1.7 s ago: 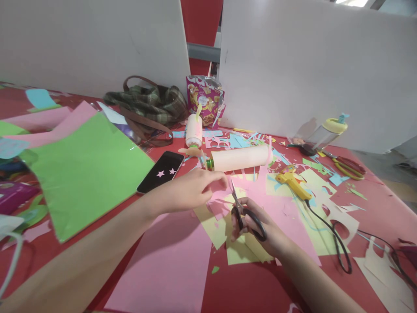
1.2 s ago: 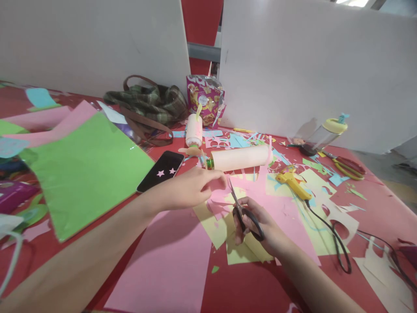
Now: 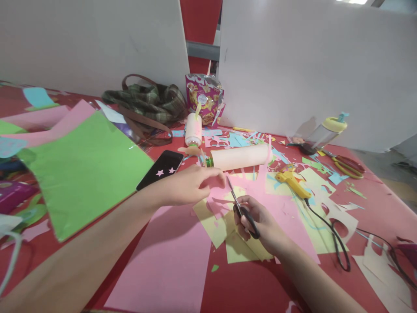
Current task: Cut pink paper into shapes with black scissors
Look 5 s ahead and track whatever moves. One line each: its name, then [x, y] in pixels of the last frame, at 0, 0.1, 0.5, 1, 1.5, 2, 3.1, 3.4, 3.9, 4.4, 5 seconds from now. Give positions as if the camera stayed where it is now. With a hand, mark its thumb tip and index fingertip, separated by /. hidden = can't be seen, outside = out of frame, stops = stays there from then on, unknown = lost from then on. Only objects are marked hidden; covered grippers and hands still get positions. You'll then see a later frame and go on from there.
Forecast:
black scissors: [240, 213] [241, 212] [242, 213] [242, 213] [243, 213] [242, 211] [275, 195] [264, 195] [256, 202] [248, 206] [281, 186]
rounded pink paper strip: [218, 194] [218, 194] [220, 199] [220, 199] [221, 196] [220, 195] [206, 206] [202, 206] [189, 201] [191, 223] [197, 212]
pink paper offcut: hidden hidden hidden hidden hidden hidden [213, 217] [206, 215] [199, 205] [213, 227] [249, 202]
left hand: [209, 188]/[225, 189] [210, 190]/[226, 192] [210, 195]/[228, 198] [209, 196]/[227, 200] [209, 197]/[227, 194] [209, 196]/[227, 192] [213, 203]/[233, 207] [213, 199]/[228, 198] [209, 193]/[214, 181] [228, 218]/[214, 207] [209, 208]/[207, 209]
right hand: [240, 216]/[238, 208] [244, 216]/[240, 208] [244, 217]/[239, 209] [243, 217]/[239, 210] [242, 215]/[239, 208] [241, 216]/[239, 205] [280, 200]/[267, 192] [258, 199]/[259, 192] [246, 203]/[253, 190] [239, 214]/[247, 198] [270, 188]/[281, 181]

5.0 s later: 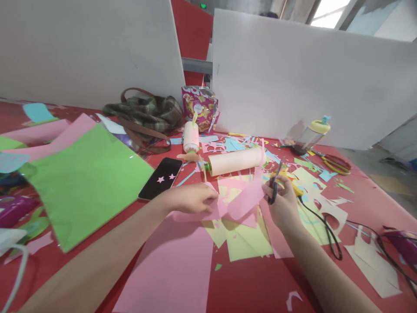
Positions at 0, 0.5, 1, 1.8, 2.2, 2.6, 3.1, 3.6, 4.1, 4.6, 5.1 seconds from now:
black scissors: [274, 184] [262, 192] [275, 203] [276, 196] [320, 166] [294, 167] [270, 181] [266, 194] [265, 195] [267, 195] [270, 193]
rounded pink paper strip: [199, 213] [237, 214] [233, 207] [231, 201] [234, 203] [234, 208] [234, 212] [228, 205] [226, 203] [229, 200] [232, 200]
pink paper offcut: [246, 200] [253, 212] [249, 216] stops
rectangular pink paper sheet: [279, 233] [279, 233] [279, 233] [283, 231] [286, 167] [263, 196] [250, 215] [242, 203] [240, 199] [244, 196] [243, 195]
left hand: [210, 209]/[208, 210] [242, 208]/[240, 208] [234, 199]/[231, 202] [232, 195]/[230, 197] [234, 196]/[229, 200] [236, 205]/[230, 207] [234, 203]/[233, 202] [231, 194]/[223, 177] [229, 194]/[228, 194] [230, 195]/[232, 192] [231, 196]/[233, 195]
right hand: [264, 187]/[274, 180] [252, 196]/[260, 184] [267, 205]/[271, 191] [279, 197]/[272, 193] [309, 163]/[322, 152] [278, 173]/[289, 162] [257, 182]/[268, 172] [256, 194]/[265, 188] [254, 196]/[263, 191] [255, 197]/[265, 190] [257, 193]/[267, 189]

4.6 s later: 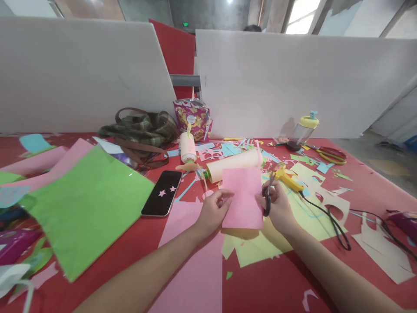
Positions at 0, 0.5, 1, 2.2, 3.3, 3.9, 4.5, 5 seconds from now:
rounded pink paper strip: [232, 204] [234, 204] [234, 203] [235, 201] [231, 192] [230, 191] [231, 192] [232, 194]
rectangular pink paper sheet: [243, 198] [244, 197] [245, 196] [245, 193] [241, 183] stops
left hand: [231, 199]/[233, 196] [233, 200]/[235, 198] [232, 199]/[236, 198] [234, 200]/[236, 196] [229, 194]/[232, 188] [228, 193]/[228, 188] [231, 195]/[229, 189] [232, 198]/[233, 192]

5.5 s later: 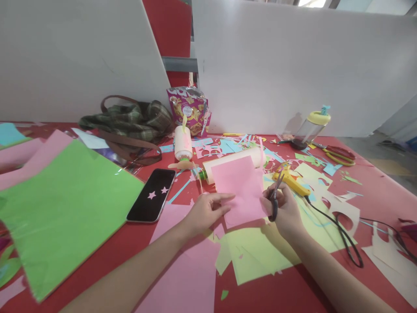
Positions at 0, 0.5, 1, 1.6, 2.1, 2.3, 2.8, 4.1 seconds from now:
black scissors: [274, 197] [275, 197] [275, 197] [275, 197] [275, 197] [269, 198] [256, 218] [248, 229]
rounded pink paper strip: [231, 204] [230, 202] [230, 201] [230, 201] [229, 200] [223, 189] [211, 173] [222, 182]
rectangular pink paper sheet: [239, 191] [240, 189] [239, 189] [239, 189] [239, 188] [231, 179] [217, 160] [229, 167]
left hand: [232, 207]/[235, 197] [230, 204]/[233, 192] [230, 203]/[231, 191] [231, 204]/[231, 192] [230, 201]/[230, 193] [223, 193]/[223, 184] [211, 180]/[209, 169] [220, 191]/[222, 179]
right hand: [260, 198]/[270, 192] [262, 197]/[271, 192] [262, 197]/[272, 191] [262, 197]/[272, 191] [262, 197]/[270, 192] [262, 199]/[264, 192] [258, 224]/[246, 209] [250, 240]/[240, 227]

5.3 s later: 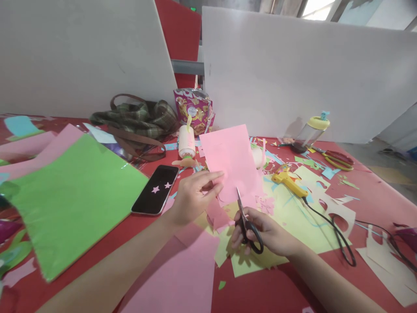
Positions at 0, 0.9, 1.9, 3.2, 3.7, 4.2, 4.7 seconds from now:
black scissors: [245, 223] [243, 225] [248, 220] stops
rounded pink paper strip: [225, 179] [225, 179] [228, 188] stops
rectangular pink paper sheet: [231, 165] [232, 166] [240, 175] [238, 175] stops
left hand: [220, 185]/[224, 175] [221, 185]/[224, 175] [226, 192]/[229, 183] stops
right hand: [246, 234]/[238, 224] [245, 235]/[237, 225] [262, 226]/[238, 220] [256, 220]/[248, 225] [252, 220]/[243, 221] [250, 222]/[242, 220] [249, 223]/[241, 219]

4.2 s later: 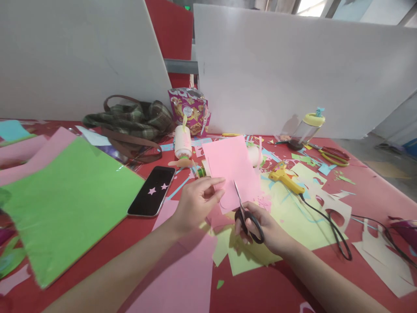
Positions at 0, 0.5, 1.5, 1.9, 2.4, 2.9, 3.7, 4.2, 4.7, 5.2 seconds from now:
black scissors: [245, 217] [245, 217] [244, 219] [247, 218] [246, 227] [240, 228] stops
rounded pink paper strip: [225, 186] [225, 185] [221, 183] [225, 192] [223, 212] [217, 212] stops
rectangular pink paper sheet: [233, 172] [232, 171] [228, 176] [234, 184] [232, 199] [225, 198] stops
left hand: [223, 191]/[224, 182] [224, 191]/[224, 180] [217, 190]/[221, 173] [222, 197]/[226, 178] [222, 216]/[221, 194] [215, 215]/[215, 194] [216, 216]/[214, 192] stops
right hand: [246, 220]/[239, 218] [245, 222]/[238, 217] [253, 214]/[232, 221] [254, 215]/[239, 228] [240, 233]/[222, 221] [240, 231]/[224, 234] [243, 230]/[228, 233] [241, 230]/[226, 230] [239, 231]/[228, 232] [237, 229]/[225, 227]

